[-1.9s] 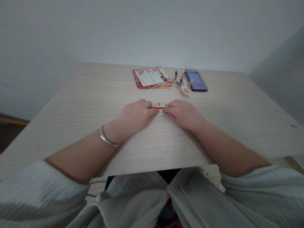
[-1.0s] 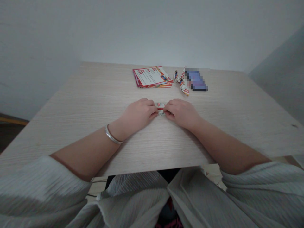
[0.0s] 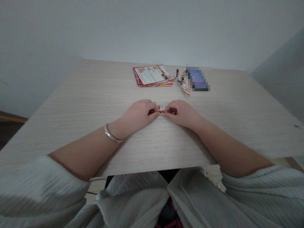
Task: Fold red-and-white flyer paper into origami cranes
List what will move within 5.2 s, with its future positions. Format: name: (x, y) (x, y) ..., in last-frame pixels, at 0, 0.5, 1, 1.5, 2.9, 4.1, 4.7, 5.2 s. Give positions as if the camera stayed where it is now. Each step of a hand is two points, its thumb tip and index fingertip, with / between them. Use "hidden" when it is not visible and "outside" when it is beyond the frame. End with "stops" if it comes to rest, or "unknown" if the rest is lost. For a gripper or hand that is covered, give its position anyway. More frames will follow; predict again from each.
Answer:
partly folded red-and-white flyer paper: (161, 111) (161, 112) (160, 112) (160, 112) (162, 104) (161, 114) (162, 113) (161, 111)
left hand: (158, 113)/(154, 117) (157, 112)/(152, 117) (157, 112)/(152, 115) (155, 112)/(154, 114) (157, 115)/(158, 111) (158, 118)/(161, 110) (159, 116)/(156, 116) (156, 115)/(153, 117)
right hand: (162, 114)/(165, 117) (163, 112)/(166, 116) (162, 113)/(166, 116) (164, 113)/(165, 114) (173, 111)/(170, 113) (169, 115)/(165, 116) (166, 115)/(166, 115) (164, 116)/(163, 118)

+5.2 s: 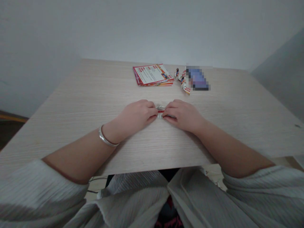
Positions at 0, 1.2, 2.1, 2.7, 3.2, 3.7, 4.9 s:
left hand: (156, 115)/(153, 117) (159, 116)/(155, 118) (156, 112)/(152, 114) (155, 113)/(153, 113) (158, 115)/(160, 113) (157, 117)/(160, 113) (155, 113)/(153, 114)
right hand: (163, 117)/(162, 118) (162, 115)/(160, 116) (163, 111)/(166, 114) (163, 113)/(166, 115) (167, 108)/(167, 109) (174, 113)/(170, 114) (168, 111)/(167, 103)

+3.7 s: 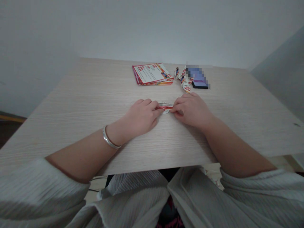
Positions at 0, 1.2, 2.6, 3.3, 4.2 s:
left hand: (157, 117)/(161, 112) (155, 113)/(154, 113) (159, 118)/(162, 105) (156, 111)/(155, 111) (155, 115)/(156, 116)
right hand: (174, 112)/(170, 114) (169, 110)/(167, 103) (165, 113)/(165, 112) (165, 111)/(163, 113) (165, 114)/(163, 118)

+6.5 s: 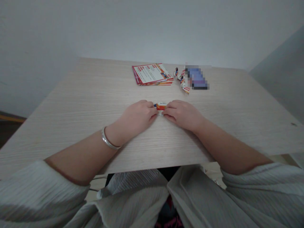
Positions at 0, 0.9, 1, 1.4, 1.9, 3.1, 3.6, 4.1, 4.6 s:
left hand: (156, 114)/(154, 116) (158, 114)/(154, 115) (158, 114)/(155, 115) (157, 111)/(154, 114) (155, 110)/(152, 115) (155, 110)/(151, 111) (156, 112)/(156, 111) (160, 118)/(163, 110) (158, 119)/(161, 112)
right hand: (164, 115)/(163, 116) (164, 113)/(162, 116) (164, 113)/(162, 116) (165, 111)/(164, 115) (163, 111)/(167, 115) (163, 111)/(166, 115) (164, 110)/(168, 113) (167, 108)/(171, 111) (167, 107)/(171, 110)

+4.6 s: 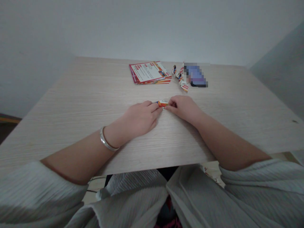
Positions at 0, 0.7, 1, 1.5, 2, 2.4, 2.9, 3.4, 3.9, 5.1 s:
partly folded red-and-white flyer paper: (162, 104) (163, 105) (163, 104) (164, 105) (163, 104) (163, 105) (163, 105) (164, 107) (160, 113) (159, 110)
left hand: (156, 118)/(160, 111) (158, 119)/(163, 110) (158, 118)/(163, 110) (157, 119)/(163, 109) (155, 115)/(149, 116) (157, 115)/(154, 113) (155, 114)/(151, 114) (155, 114)/(158, 110) (156, 114)/(160, 111) (155, 113)/(153, 114)
right hand: (166, 106)/(169, 109) (171, 108)/(168, 110) (172, 109)/(170, 111) (176, 110)/(171, 111) (175, 109)/(173, 110) (175, 109)/(174, 110) (175, 109)/(173, 111) (172, 106)/(165, 108) (167, 110)/(158, 111) (162, 112)/(161, 114)

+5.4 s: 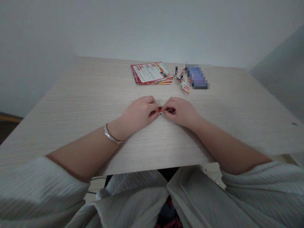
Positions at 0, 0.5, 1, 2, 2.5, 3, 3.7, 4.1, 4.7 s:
right hand: (165, 111)/(162, 113) (163, 111)/(163, 115) (164, 110)/(167, 115) (164, 110)/(166, 110) (164, 111)/(161, 112) (166, 108)/(164, 110) (168, 109)/(167, 112) (170, 110)/(169, 112) (172, 110)/(172, 113)

